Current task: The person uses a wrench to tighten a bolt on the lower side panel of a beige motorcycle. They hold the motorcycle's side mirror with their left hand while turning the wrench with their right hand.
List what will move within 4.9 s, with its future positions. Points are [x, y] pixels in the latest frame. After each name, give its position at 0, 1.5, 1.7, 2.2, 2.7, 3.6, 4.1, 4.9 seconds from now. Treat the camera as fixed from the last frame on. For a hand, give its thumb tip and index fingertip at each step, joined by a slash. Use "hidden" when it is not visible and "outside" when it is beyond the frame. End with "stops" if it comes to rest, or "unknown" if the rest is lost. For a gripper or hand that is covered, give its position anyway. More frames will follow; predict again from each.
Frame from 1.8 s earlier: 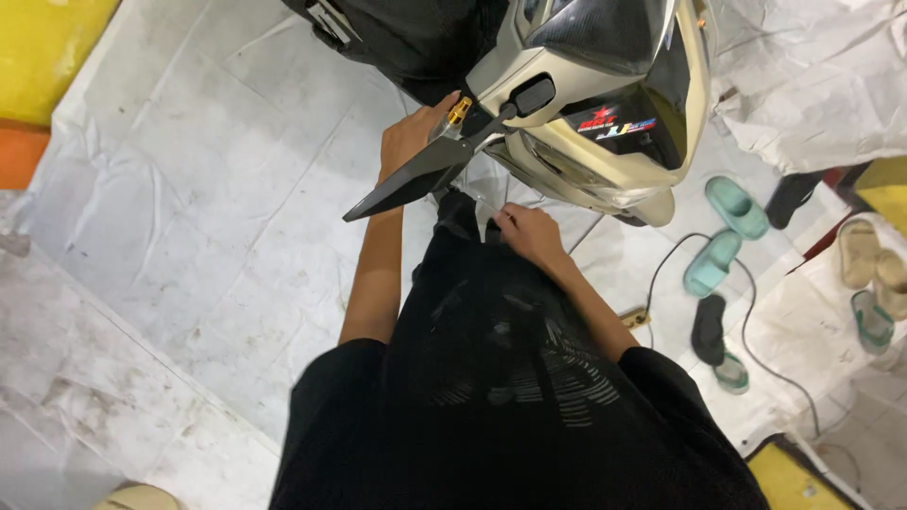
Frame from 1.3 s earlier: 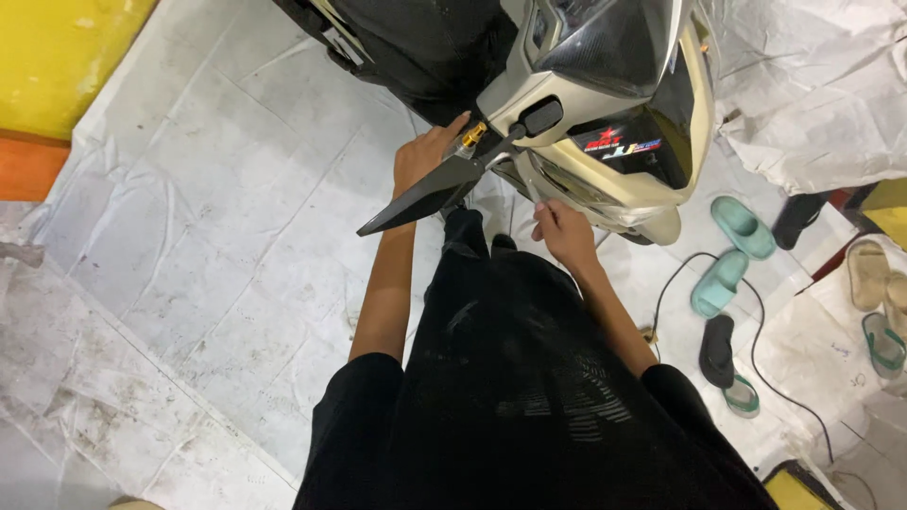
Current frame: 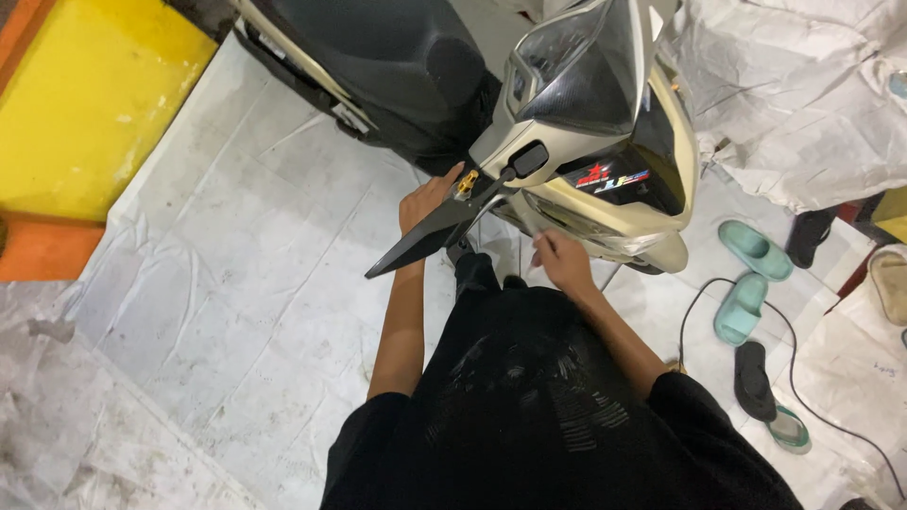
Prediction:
silver wrench: [529, 224] [508, 242] [516, 230] [505, 239] [506, 235] [499, 244] [502, 240] [510, 230]
right hand: [530, 246]/[529, 258] [521, 249]/[523, 261] [520, 251]/[523, 262] [521, 250]/[520, 258] [512, 254]/[515, 265] [511, 250]/[514, 263] [507, 254]/[509, 268] [515, 252]/[514, 264]

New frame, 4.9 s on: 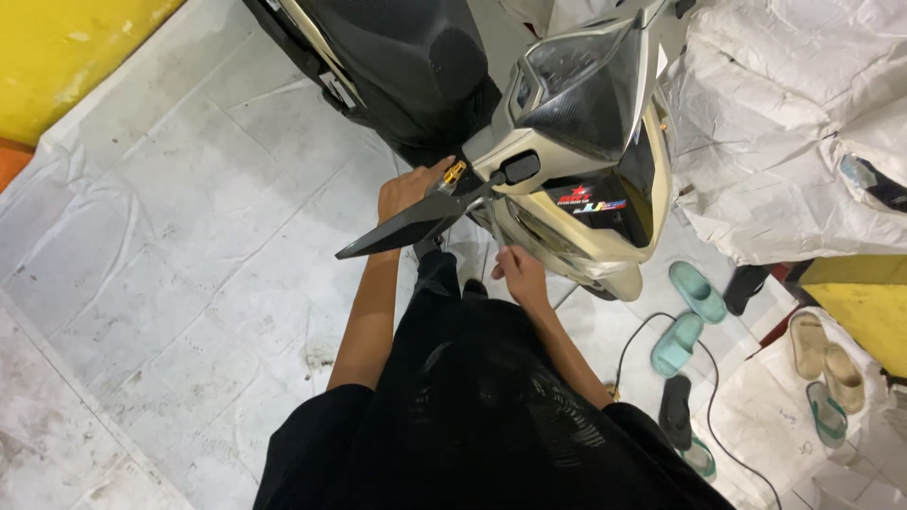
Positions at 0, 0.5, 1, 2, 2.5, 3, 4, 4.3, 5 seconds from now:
silver wrench: [495, 232] [483, 242] [480, 250] [480, 258] [493, 249] [495, 237] [499, 241] [486, 248] [475, 256]

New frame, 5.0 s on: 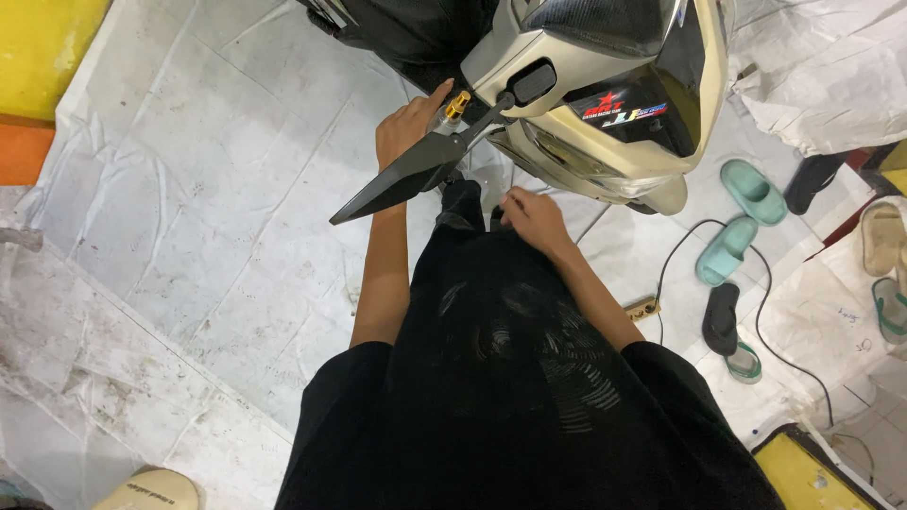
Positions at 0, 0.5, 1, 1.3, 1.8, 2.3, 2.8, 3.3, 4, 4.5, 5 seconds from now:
silver wrench: [489, 187] [514, 160] [499, 174] [512, 160] [491, 182] [501, 175] [503, 170] [479, 185] [496, 169] [476, 189] [488, 173]
right hand: [506, 200]/[506, 212] [518, 184]/[516, 197] [517, 186]/[513, 198] [522, 184]/[517, 195] [511, 191]/[510, 205] [507, 193]/[507, 209] [516, 189]/[515, 204] [505, 195]/[504, 203] [513, 187]/[511, 190] [509, 194]/[505, 193] [507, 187]/[504, 185]

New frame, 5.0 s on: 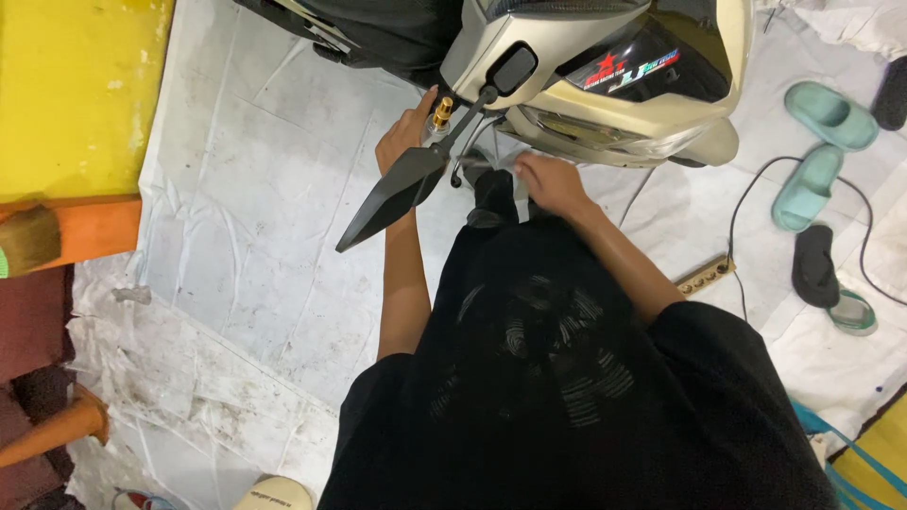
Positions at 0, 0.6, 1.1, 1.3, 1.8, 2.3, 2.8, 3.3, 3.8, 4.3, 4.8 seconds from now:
silver wrench: [497, 160] [506, 137] [504, 161] [518, 144] [518, 128] [501, 168] [496, 170] [508, 143] [502, 160] [492, 169] [502, 169]
gold-tipped silver tool: [441, 115] [434, 105] [435, 102] [439, 97] [442, 83] [443, 85] [447, 91] stops
right hand: [518, 171]/[517, 169] [526, 147]/[528, 143] [528, 171]/[529, 175] [530, 172]/[530, 173] [536, 162]/[535, 168] [520, 182]/[518, 184] [511, 185]/[514, 188] [524, 174]/[522, 178] [518, 174]/[518, 177] [511, 182]/[512, 185] [511, 185]/[515, 193]

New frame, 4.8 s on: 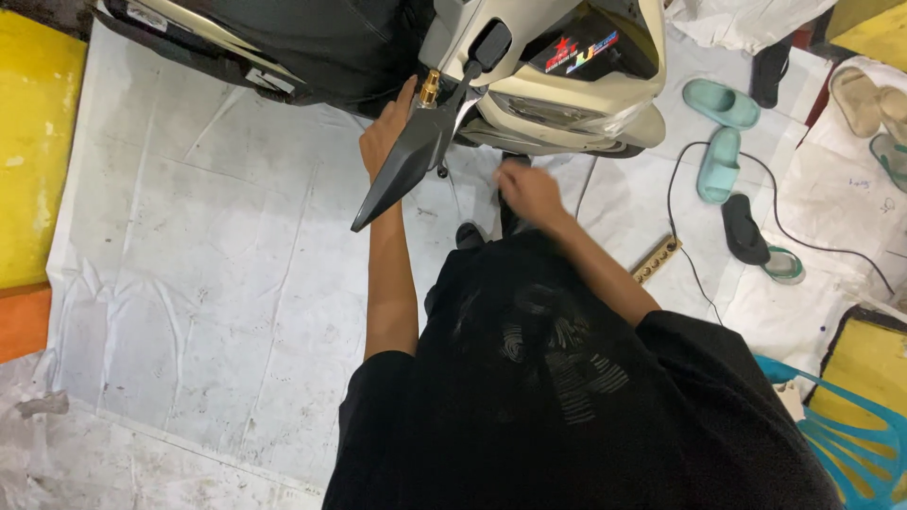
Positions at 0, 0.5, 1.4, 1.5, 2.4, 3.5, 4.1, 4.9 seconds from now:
silver wrench: [485, 162] [495, 133] [488, 132] [481, 162] [483, 163] [480, 161] [490, 142] [485, 145]
right hand: [496, 174]/[500, 183] [508, 162]/[513, 170] [508, 156]/[508, 161] [499, 167]/[501, 175] [497, 176]/[500, 184] [499, 167]/[501, 175] [500, 163]/[504, 171] [493, 163]/[496, 172]

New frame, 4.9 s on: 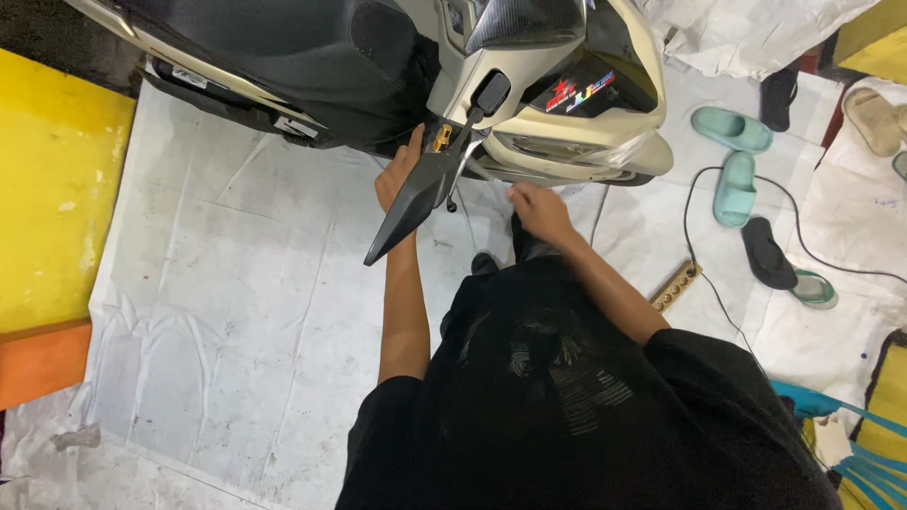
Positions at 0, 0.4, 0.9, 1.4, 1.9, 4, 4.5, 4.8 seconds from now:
silver wrench: [495, 181] [493, 187] [491, 167] [490, 187] [481, 203] [488, 180] [486, 174] [471, 190]
left hand: [430, 152]/[420, 125] [427, 152]/[418, 125] [432, 154]/[420, 125] [430, 154]/[419, 126] [429, 155]/[419, 127] [591, 480]/[630, 391] unknown

